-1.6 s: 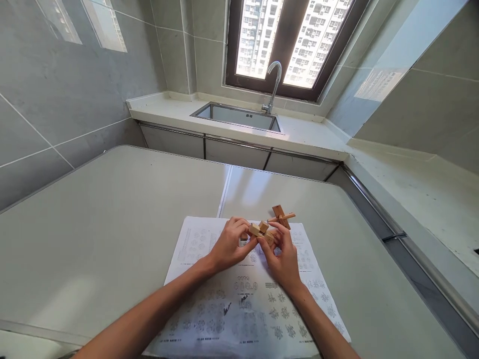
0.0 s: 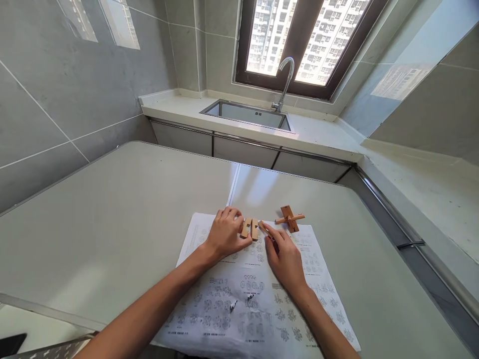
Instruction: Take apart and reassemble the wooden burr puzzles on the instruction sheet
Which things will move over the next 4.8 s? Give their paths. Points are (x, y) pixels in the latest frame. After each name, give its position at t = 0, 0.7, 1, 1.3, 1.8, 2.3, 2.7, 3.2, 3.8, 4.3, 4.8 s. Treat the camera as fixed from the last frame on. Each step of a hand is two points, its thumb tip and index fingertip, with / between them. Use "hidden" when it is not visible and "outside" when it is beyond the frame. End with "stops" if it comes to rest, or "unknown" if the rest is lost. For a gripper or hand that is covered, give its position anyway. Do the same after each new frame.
pale notched wooden puzzle blocks: (249, 229) (255, 230) (254, 233) (245, 224) (230, 212) stops
left hand: (248, 235)/(242, 234) (260, 246)/(261, 219) (260, 246)/(260, 221) (252, 231)/(248, 209) (236, 214)/(228, 196) (243, 216)/(243, 201) (252, 235)/(257, 242) (252, 240)/(257, 246) stops
right hand: (270, 239)/(263, 224) (267, 245)/(262, 228) (265, 245)/(259, 230) (267, 241)/(266, 226) (267, 241)/(262, 231) (269, 241)/(261, 235) (269, 241)/(260, 242) (271, 239)/(262, 240) (272, 241)/(264, 240) (275, 237)/(270, 234) (284, 228)/(289, 213)

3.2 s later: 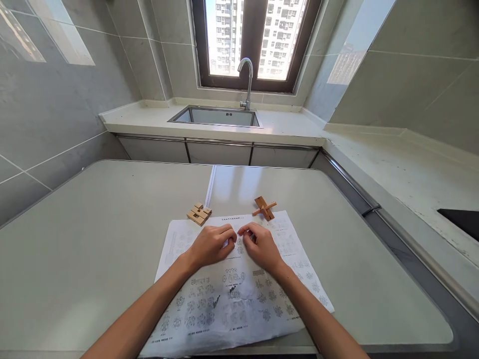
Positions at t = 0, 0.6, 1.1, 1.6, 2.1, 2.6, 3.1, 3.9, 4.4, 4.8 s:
brown notched wooden slat: (264, 208) (264, 208) (264, 208) (264, 210) (262, 207) (253, 213) (241, 233) stops
brown wooden slat with closed slot: (263, 207) (263, 207) (263, 207) (263, 207) (261, 206) (251, 213) (235, 233) stops
brown notched wooden slat: (264, 210) (264, 210) (264, 210) (265, 211) (265, 210) (255, 212) (244, 230) stops
left hand: (229, 239)/(233, 244) (224, 237)/(230, 240) (225, 238)/(230, 243) (226, 239)/(231, 244) (228, 239)/(232, 244) (230, 239)/(234, 242) (249, 252)/(237, 212) (246, 250)/(241, 217) stops
right hand: (247, 234)/(239, 237) (248, 235)/(241, 237) (249, 231)/(245, 230) (256, 221)/(261, 206) (256, 222)/(261, 207) (257, 218)/(259, 221) (247, 225)/(256, 241) (245, 226)/(244, 226) stops

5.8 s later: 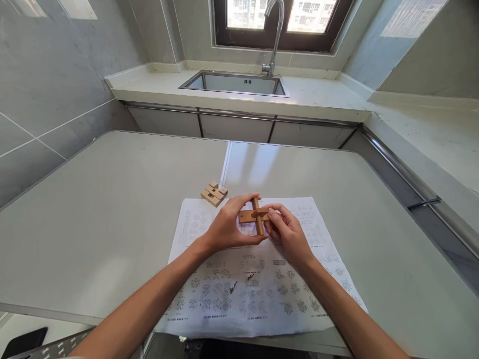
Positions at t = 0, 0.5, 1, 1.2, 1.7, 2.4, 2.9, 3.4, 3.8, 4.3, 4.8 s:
brown notched wooden slat: (258, 216) (259, 216) (260, 218) (260, 219) (259, 217) (258, 219) (255, 219) (262, 212) (269, 209) (258, 218) (258, 216)
brown wooden slat with closed slot: (249, 215) (249, 215) (251, 217) (251, 219) (251, 216) (250, 221) (262, 218) (250, 214) (244, 203) (244, 201) (243, 196)
brown notched wooden slat: (261, 211) (262, 213) (265, 217) (266, 217) (263, 210) (262, 216) (252, 211) (249, 205) (242, 202) (242, 199) (240, 199)
left hand: (262, 235)/(262, 197) (266, 237)/(262, 198) (261, 232)/(264, 197) (264, 234)/(264, 199) (269, 239)/(260, 197) (267, 238)/(260, 200) (256, 222)/(260, 196) (254, 218)/(256, 191) (254, 214)/(242, 184) (254, 213)/(248, 199) (253, 207)/(248, 200)
right hand: (269, 210)/(262, 212) (269, 210)/(264, 211) (270, 210)/(265, 210) (270, 211)/(265, 209) (276, 208)/(267, 206) (269, 215)/(265, 217) (245, 238)/(264, 199) (256, 224)/(274, 198) (259, 216)/(279, 197) (253, 224)/(259, 205) (253, 221)/(256, 206)

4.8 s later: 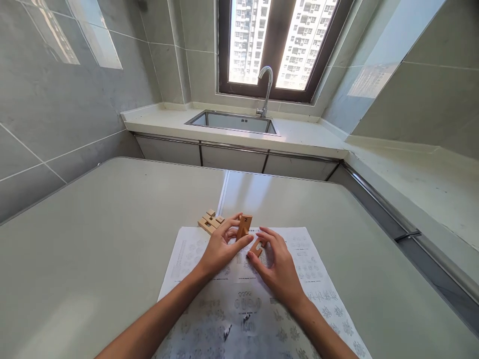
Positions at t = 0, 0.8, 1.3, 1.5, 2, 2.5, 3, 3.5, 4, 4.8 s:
brown notched wooden slat: (257, 247) (260, 242) (262, 238) stops
brown wooden slat with closed slot: (244, 226) (247, 232) (247, 233) (246, 233) (244, 234) (253, 241) (258, 243) (266, 241) (268, 244) (272, 243)
brown notched wooden slat: (240, 229) hidden hidden hidden hidden hidden hidden (257, 238) (257, 242) (251, 235)
left hand: (253, 238)/(248, 230) (254, 240)/(255, 228) (252, 236)/(253, 222) (251, 235)/(250, 220) (251, 235)/(249, 221) (258, 247)/(257, 237) (254, 242)/(260, 237) (251, 245)/(262, 231) (249, 245)/(260, 235) (247, 244)/(250, 234)
right hand: (253, 252)/(256, 237) (253, 250)/(252, 238) (255, 250)/(250, 238) (254, 251)/(249, 239) (252, 252)/(248, 240) (251, 253)/(247, 235) (259, 248)/(251, 233) (267, 241)/(256, 232) (268, 242)/(258, 234) (270, 241)/(273, 226)

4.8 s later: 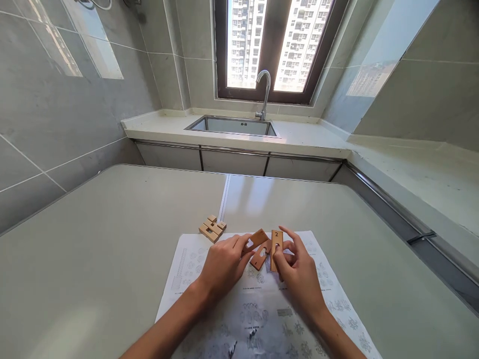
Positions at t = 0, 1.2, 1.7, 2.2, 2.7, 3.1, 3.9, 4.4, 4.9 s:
brown notched wooden slat: (260, 255) (260, 255) (263, 251) (257, 249) (247, 253) (238, 250) (231, 243) stops
brown wooden slat with closed slot: (277, 249) (270, 256) (264, 257) (260, 245) (253, 249) (241, 250) stops
brown notched wooden slat: (255, 240) (248, 246) (246, 247) (243, 247) hidden hidden (216, 240) stops
left hand: (250, 251)/(253, 240) (249, 258)/(249, 238) (260, 258)/(257, 236) (250, 254)/(259, 237) (247, 264)/(254, 245) (236, 263)/(240, 241) (217, 225)/(215, 214) (218, 223)/(215, 212) (221, 226)/(216, 214)
right hand: (275, 247)/(277, 231) (275, 253)/(274, 243) (272, 250)/(265, 240) (268, 253)/(261, 242) (269, 257)/(261, 245) (268, 257)/(260, 248) (270, 253)/(262, 254) (272, 251)/(264, 252) (269, 254)/(261, 256)

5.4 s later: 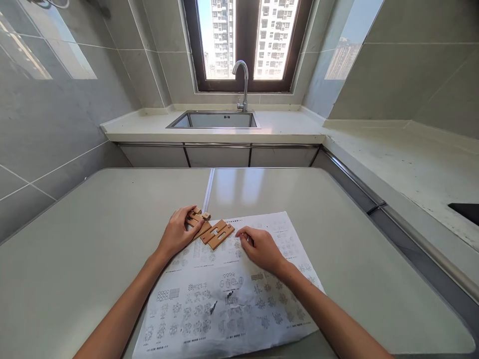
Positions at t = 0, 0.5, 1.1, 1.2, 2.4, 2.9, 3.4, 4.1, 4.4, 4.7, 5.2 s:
pale notched wooden puzzle blocks: (197, 217) (198, 219) (198, 218) (200, 218) (190, 219) (186, 219) (220, 243) (232, 243) (215, 230) (207, 233) (219, 228)
brown notched wooden slat: (202, 229) (202, 229) (204, 230) (205, 229) (195, 234) stops
left hand: (203, 220)/(197, 207) (202, 220)/(197, 208) (206, 222)/(199, 208) (211, 221)/(202, 208) (197, 216)/(194, 214) (193, 216)/(189, 213) (226, 248)/(226, 229) (232, 257)/(226, 226) (204, 221)/(220, 226) (201, 216)/(209, 242) (219, 229)/(230, 233)
right hand: (244, 238)/(237, 240) (243, 237)/(236, 241) (243, 238)/(236, 241) (243, 238)/(236, 241) (242, 239)/(236, 242) (243, 239)/(236, 242) (241, 225)/(230, 227) (238, 235)/(226, 233) (238, 229)/(233, 227) (236, 236)/(234, 231) (235, 246)/(231, 243)

